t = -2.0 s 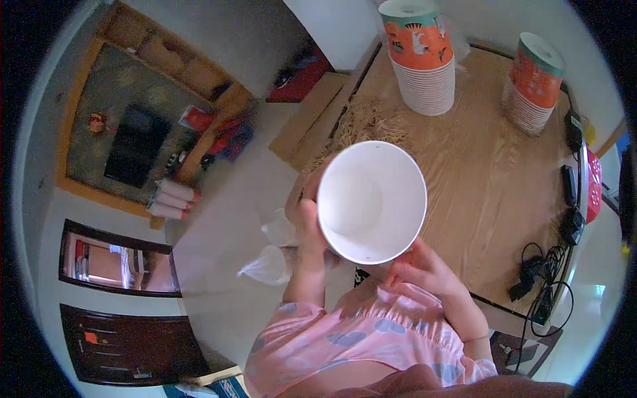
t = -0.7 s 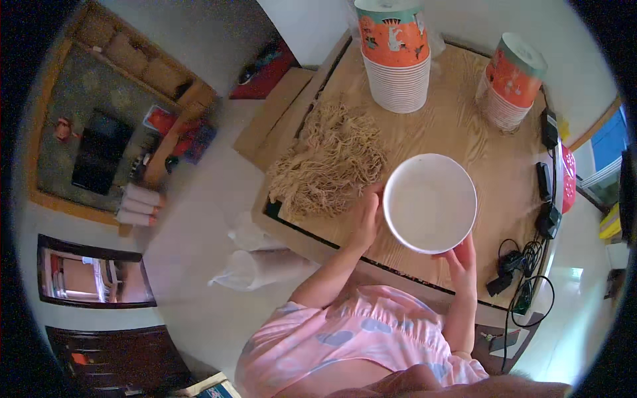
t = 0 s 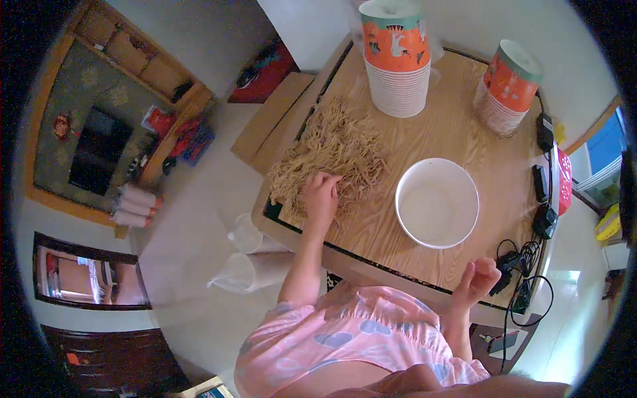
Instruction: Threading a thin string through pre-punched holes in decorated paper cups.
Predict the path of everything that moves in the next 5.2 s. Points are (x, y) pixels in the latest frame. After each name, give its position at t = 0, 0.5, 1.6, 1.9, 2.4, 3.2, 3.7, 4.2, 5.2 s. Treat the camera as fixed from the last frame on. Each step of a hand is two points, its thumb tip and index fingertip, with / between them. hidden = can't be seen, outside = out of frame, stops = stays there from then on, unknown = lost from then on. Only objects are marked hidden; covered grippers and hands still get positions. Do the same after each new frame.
orange decorated paper cup: (436, 204) (436, 204) (436, 204) (436, 204) (436, 204) (436, 204) (436, 204) (436, 204) (436, 222)
thin tan string: hidden (328, 168) (397, 273) (390, 269) (397, 267) (408, 265) (408, 268) (421, 263) (446, 253)
left hand: (336, 184)/(337, 180) (317, 172)/(313, 171) (378, 302)/(380, 296) (403, 274)/(412, 257) (406, 267)/(406, 261) (403, 269)/(409, 258) (408, 272)/(404, 266) (406, 268)/(407, 266) (417, 188)/(421, 179)
right hand: (477, 261)/(478, 272) (434, 271)/(431, 269) (427, 266)/(420, 281) (400, 282)/(409, 280) (395, 278)/(403, 269) (411, 269)/(411, 267) (409, 270)/(409, 266) (410, 273)/(405, 270) (445, 252)/(449, 254)

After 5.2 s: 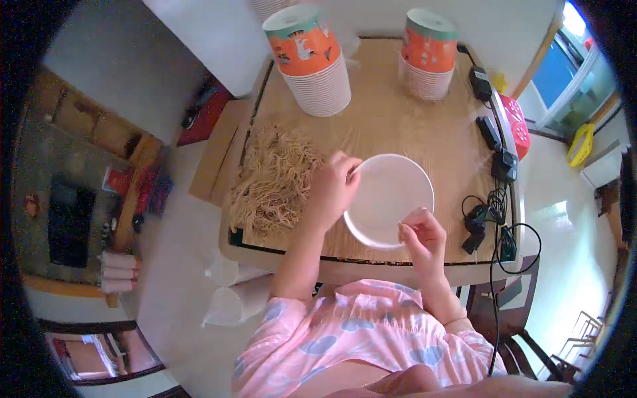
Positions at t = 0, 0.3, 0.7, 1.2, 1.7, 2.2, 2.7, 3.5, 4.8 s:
orange decorated paper cup: (388, 201) (394, 217) (387, 223) (385, 223) (386, 223) (385, 223) (388, 224) (392, 207) (403, 197)
thin tan string: (402, 227) (386, 241) (365, 221) (367, 247) (368, 246) (367, 244) (371, 248) (386, 224) (364, 228)
left hand: (357, 175)/(359, 166) (361, 231)/(367, 218) (349, 215)/(349, 205) (346, 213)/(346, 202) (347, 212)/(348, 202) (347, 214)/(346, 203) (347, 206)/(357, 193) (352, 194)/(352, 191) (359, 217)/(364, 213)
right hand: (401, 227)/(406, 227) (385, 243)/(386, 241) (374, 215)/(371, 213) (363, 205)/(359, 204) (364, 204)/(358, 202) (362, 205)/(357, 202) (365, 205)/(357, 200) (373, 197)/(365, 192) (389, 245)/(389, 233)

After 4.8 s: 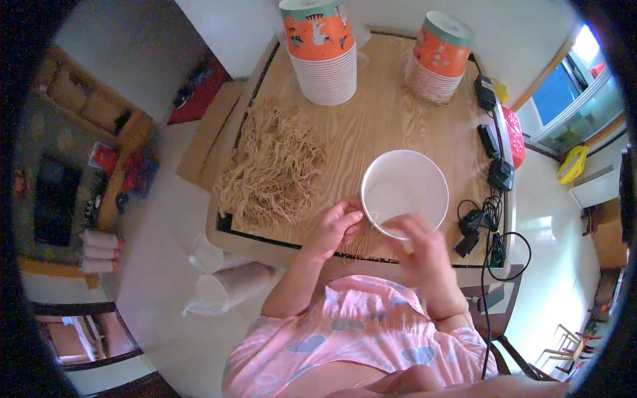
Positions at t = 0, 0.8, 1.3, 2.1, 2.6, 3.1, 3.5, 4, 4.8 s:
orange decorated paper cup: (403, 195) (400, 206) (404, 223) (397, 251) (392, 257) (397, 258) (397, 258) (397, 258) (387, 255)
thin tan string: (362, 223) (356, 207) (367, 200) (384, 189) (384, 202) (381, 197) (382, 200) (383, 199) (379, 206)
left hand: (358, 212)/(362, 208) (351, 196)/(351, 193) (376, 183)/(379, 181) (379, 188)/(378, 187) (380, 202)/(381, 206) (383, 206)/(387, 204) (382, 205)/(379, 209) unknown
right hand: (390, 242)/(392, 230) (439, 214)/(446, 192) (453, 180)/(447, 181) (386, 190)/(388, 198) (389, 180)/(391, 186) (379, 193)/(378, 200) (383, 190)/(389, 201) (386, 191)/(390, 198) (380, 199)/(380, 200)

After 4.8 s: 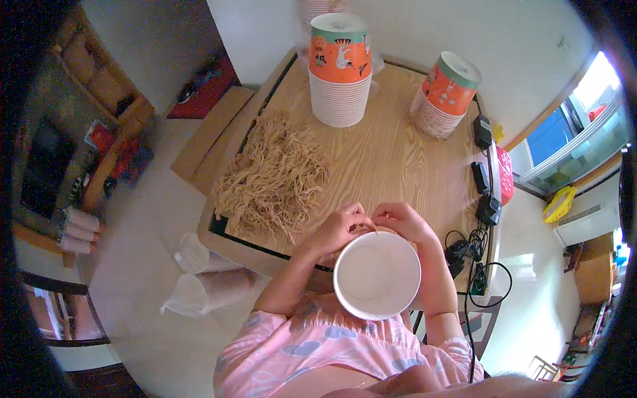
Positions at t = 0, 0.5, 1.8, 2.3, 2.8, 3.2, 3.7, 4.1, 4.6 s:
left hand: (369, 233)/(370, 228) (370, 224)/(370, 226) (368, 224)/(371, 222) (362, 218)/(363, 216) (364, 219)/(364, 216) (360, 224)/(360, 221) (356, 226)/(355, 224) (366, 227)/(364, 221) (357, 224)/(357, 221)
right hand: (375, 221)/(374, 222) (383, 226)/(383, 224) (380, 236)/(378, 225) (375, 223)/(377, 222) (373, 220)/(375, 220) (369, 227)/(369, 217) (371, 224)/(371, 214) (372, 231)/(371, 220) (370, 225)/(372, 218)

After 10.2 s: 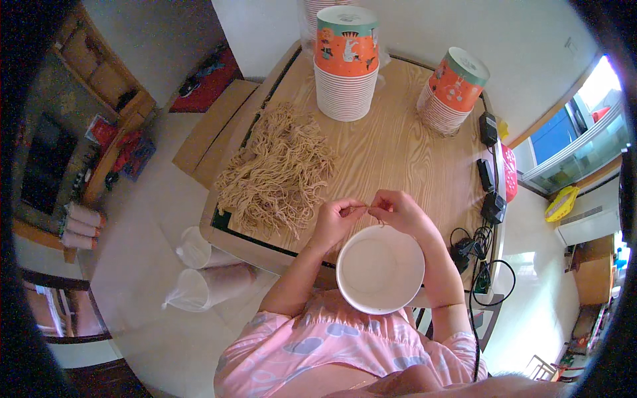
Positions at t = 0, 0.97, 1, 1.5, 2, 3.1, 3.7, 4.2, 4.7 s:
orange decorated paper cup: (380, 269) (380, 267) (380, 267) (380, 267) (377, 266) (369, 242) (372, 227) (365, 240) (371, 252)
thin tan string: (366, 207) (367, 209) (367, 209) (367, 207) (368, 206) (392, 237) (379, 238) (380, 245) (389, 251)
left hand: (363, 209)/(363, 207) (367, 214)/(365, 205) (366, 213)/(364, 207) (363, 211)/(365, 204) (362, 204)/(363, 205) (390, 240)/(389, 231) (373, 242)/(367, 238) (367, 233)/(366, 230) (384, 239)/(383, 237)
right hand: (370, 211)/(376, 212) (368, 210)/(373, 213) (369, 211)/(373, 213) (369, 215)/(372, 215) (368, 212)/(373, 212) (392, 244)/(400, 240) (387, 246)/(388, 231) (395, 260)/(395, 253) (398, 250)/(395, 246)

